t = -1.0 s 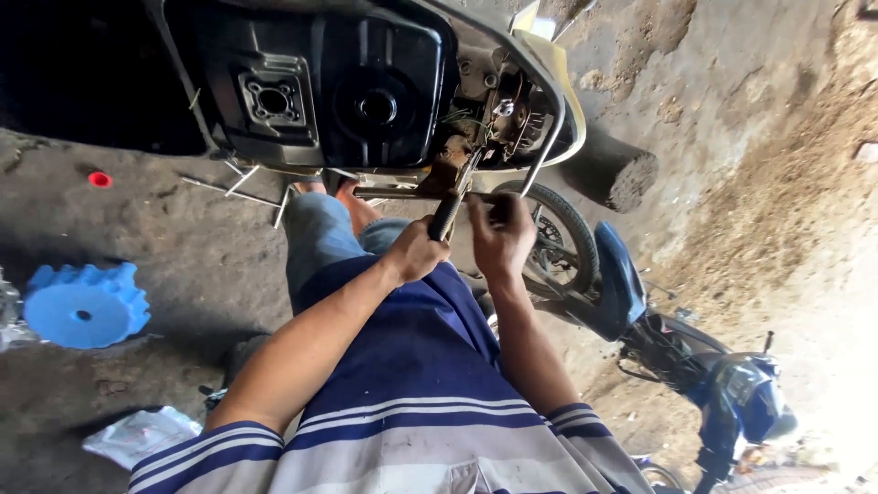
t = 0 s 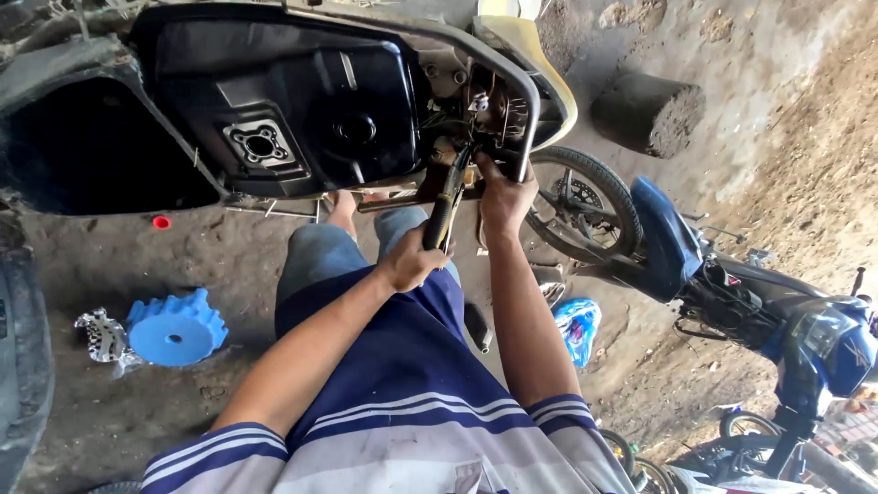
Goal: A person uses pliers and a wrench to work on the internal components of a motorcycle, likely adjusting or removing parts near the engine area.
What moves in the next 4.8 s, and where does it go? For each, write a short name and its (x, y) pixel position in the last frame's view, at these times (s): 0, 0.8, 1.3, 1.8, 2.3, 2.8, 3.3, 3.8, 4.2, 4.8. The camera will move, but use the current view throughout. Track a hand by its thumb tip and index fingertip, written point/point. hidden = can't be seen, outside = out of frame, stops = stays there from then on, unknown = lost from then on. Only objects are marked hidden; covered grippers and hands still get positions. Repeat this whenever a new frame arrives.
locking pliers with yellow and black handle: (446, 206) (419, 205) (418, 196) (425, 204) (432, 201) (421, 202) (424, 183) (415, 202) (436, 128) (409, 199)
left hand: (444, 257)/(451, 244) (404, 259)/(413, 252) (402, 230)/(398, 241) (424, 263)/(425, 242) (445, 258)/(440, 251) (421, 255)/(419, 275) (422, 213)/(398, 218) (412, 250)/(390, 234) (424, 109)/(419, 115) (410, 267)/(395, 240)
right hand: (478, 151)/(493, 154) (470, 156)/(488, 158) (446, 236)/(440, 241) (398, 220)/(411, 218) (405, 218)/(423, 223) (406, 224)/(412, 230) (395, 207)/(368, 208) (409, 226)/(381, 230) (417, 228)/(404, 227) (404, 213)/(375, 213)

